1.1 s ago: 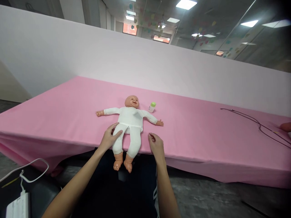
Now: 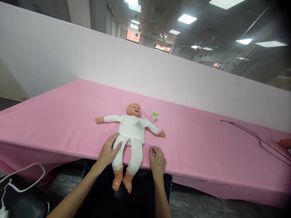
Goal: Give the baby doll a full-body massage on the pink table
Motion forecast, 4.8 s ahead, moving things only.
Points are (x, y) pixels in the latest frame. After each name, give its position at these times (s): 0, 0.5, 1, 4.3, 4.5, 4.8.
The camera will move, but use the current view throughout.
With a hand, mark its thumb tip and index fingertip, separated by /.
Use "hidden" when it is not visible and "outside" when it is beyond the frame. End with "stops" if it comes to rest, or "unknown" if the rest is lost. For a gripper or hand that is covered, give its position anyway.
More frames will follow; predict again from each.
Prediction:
left hand: (121, 141)/(120, 134) (120, 143)/(120, 134) (120, 143)/(120, 135) (138, 105)/(135, 109) (138, 105)/(134, 109) (137, 102)/(133, 109)
right hand: (152, 148)/(150, 150) (153, 148)/(150, 150) (152, 149)/(150, 150) (138, 104)/(137, 106) unknown

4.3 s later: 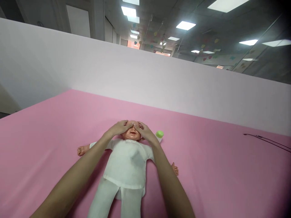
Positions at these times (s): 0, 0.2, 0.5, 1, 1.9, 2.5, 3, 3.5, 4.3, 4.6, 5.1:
left hand: (135, 124)/(130, 129) (134, 124)/(130, 129) (133, 120)/(129, 129) (133, 121)/(129, 129) (132, 131)/(132, 128) (132, 136)/(129, 128) (132, 125)/(130, 130) (94, 152)/(92, 147) (111, 140)/(108, 127) (110, 143)/(113, 137) (109, 140)/(111, 137)

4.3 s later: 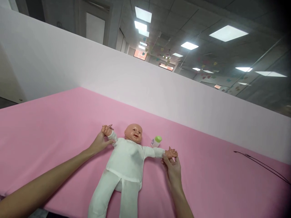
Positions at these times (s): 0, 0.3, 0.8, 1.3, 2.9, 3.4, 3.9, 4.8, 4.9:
left hand: (114, 138)/(112, 126) (113, 140)/(116, 135) (112, 137)/(114, 136) (114, 148)/(125, 148) (115, 150)/(124, 150) (114, 142)/(117, 138) (111, 135)/(111, 135) (114, 140)/(118, 137) (114, 147)/(123, 146)
right hand: (163, 153)/(170, 147) (148, 154)/(147, 145) (150, 154)/(149, 154) (144, 162)/(137, 155) (142, 161)/(137, 156) (143, 158)/(141, 155) (146, 154)/(146, 155) (143, 157)/(141, 155) (142, 161)/(137, 155)

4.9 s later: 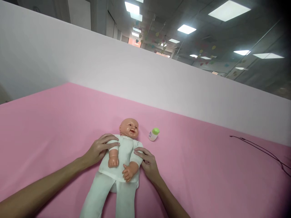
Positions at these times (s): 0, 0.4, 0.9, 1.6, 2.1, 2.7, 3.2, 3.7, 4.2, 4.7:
left hand: (108, 145)/(119, 143) (100, 128)/(89, 118) (93, 128)/(98, 124) unknown
right hand: (140, 156)/(135, 151) (153, 145)/(154, 143) (162, 144)/(163, 142) (153, 137)/(156, 127) (146, 145)/(144, 128) (118, 172)/(136, 143) (132, 155)/(141, 138) (145, 153)/(153, 145) (150, 152)/(151, 147) (160, 152)/(164, 157)

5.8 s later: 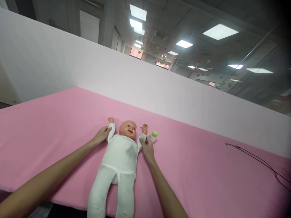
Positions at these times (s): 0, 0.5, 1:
left hand: (114, 127)/(111, 133) (109, 136)/(111, 135) (113, 129)/(113, 134)
right hand: (140, 138)/(141, 140) (141, 145)/(140, 140) (139, 143)/(137, 144)

